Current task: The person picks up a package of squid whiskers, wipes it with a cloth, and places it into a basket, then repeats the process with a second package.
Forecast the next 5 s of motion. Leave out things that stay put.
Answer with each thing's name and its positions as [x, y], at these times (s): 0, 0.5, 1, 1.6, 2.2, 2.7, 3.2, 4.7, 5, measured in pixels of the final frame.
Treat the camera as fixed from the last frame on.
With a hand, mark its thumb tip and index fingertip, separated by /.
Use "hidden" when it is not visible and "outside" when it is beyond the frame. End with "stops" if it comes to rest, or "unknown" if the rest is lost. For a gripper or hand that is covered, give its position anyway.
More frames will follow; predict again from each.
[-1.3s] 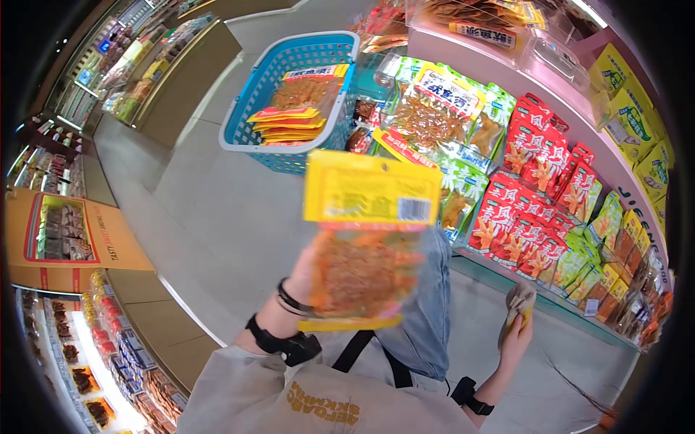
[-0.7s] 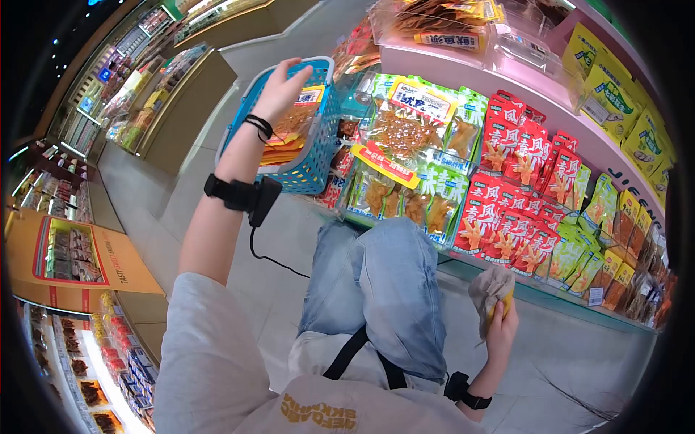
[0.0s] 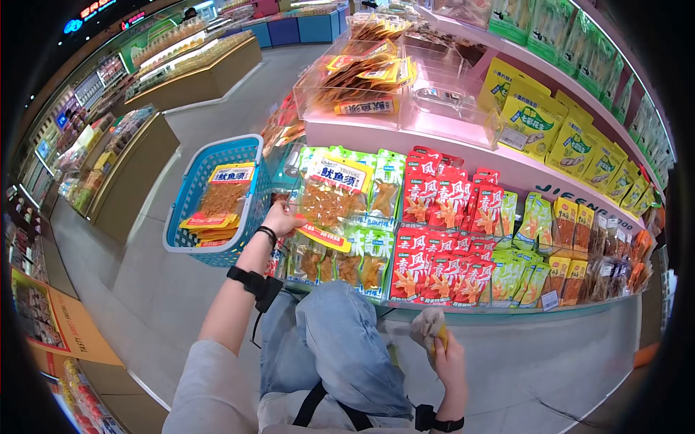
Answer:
yellow squid whiskers packet: [329, 200] [313, 268] [349, 257] [377, 294] [402, 322] [365, 351] [357, 295] [361, 286] [346, 329]
yellow and gray cleaning cloth: [430, 329] [430, 314] [374, 311] [480, 314] [472, 313] [383, 300] [431, 323] [345, 332] [383, 304]
left hand: [305, 223]/[289, 201] [304, 310]/[305, 277] [327, 309]/[348, 297] [356, 303]/[368, 287] [378, 315]/[396, 305] [353, 331]/[368, 318] [308, 294]/[321, 273] [317, 319]/[346, 306] [311, 311]/[342, 303]
right hand: [440, 338]/[440, 332] [434, 327]/[434, 318] [348, 343]/[336, 312] [493, 328]/[487, 316] [474, 320]/[478, 313] [381, 316]/[373, 289] [425, 322]/[421, 315] [328, 360]/[309, 326] [375, 323]/[367, 295]

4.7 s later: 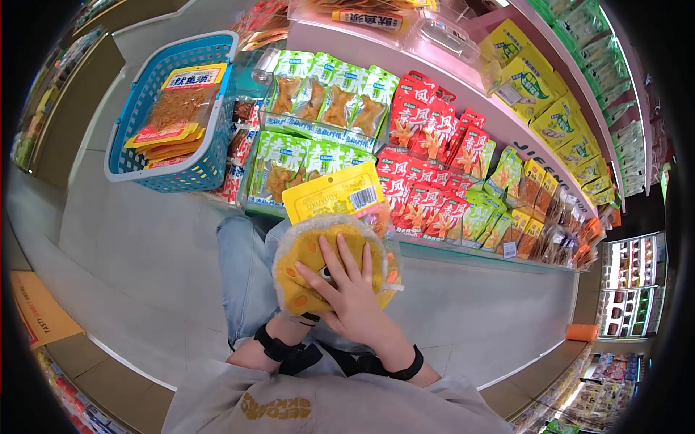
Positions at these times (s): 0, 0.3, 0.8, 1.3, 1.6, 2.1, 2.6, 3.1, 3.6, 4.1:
yellow squid whiskers packet: [345, 210] [333, 262] [353, 279] [328, 266] [152, 170] [173, 103] stops
yellow and gray cleaning cloth: [328, 264] [365, 232] [381, 252] [412, 262] [417, 269] [398, 268] [362, 104] [331, 120] stops
left hand: [303, 251]/[333, 234] [299, 243]/[334, 232] [354, 255]/[378, 250] [325, 232]/[360, 235] [135, 99]/[192, 99] [195, 111]/[185, 91] [193, 143]/[187, 130] [193, 143]/[186, 131] [177, 160]/[168, 144] [234, 197]/[244, 196]
right hand: [327, 303]/[307, 264] [374, 256]/[368, 224] [413, 276]/[417, 245] [434, 270]/[433, 255] [438, 275]/[437, 262] [417, 270]/[412, 253] [371, 124]/[376, 94] [403, 85]/[402, 75] [343, 165]/[342, 149] [348, 205]/[344, 189]

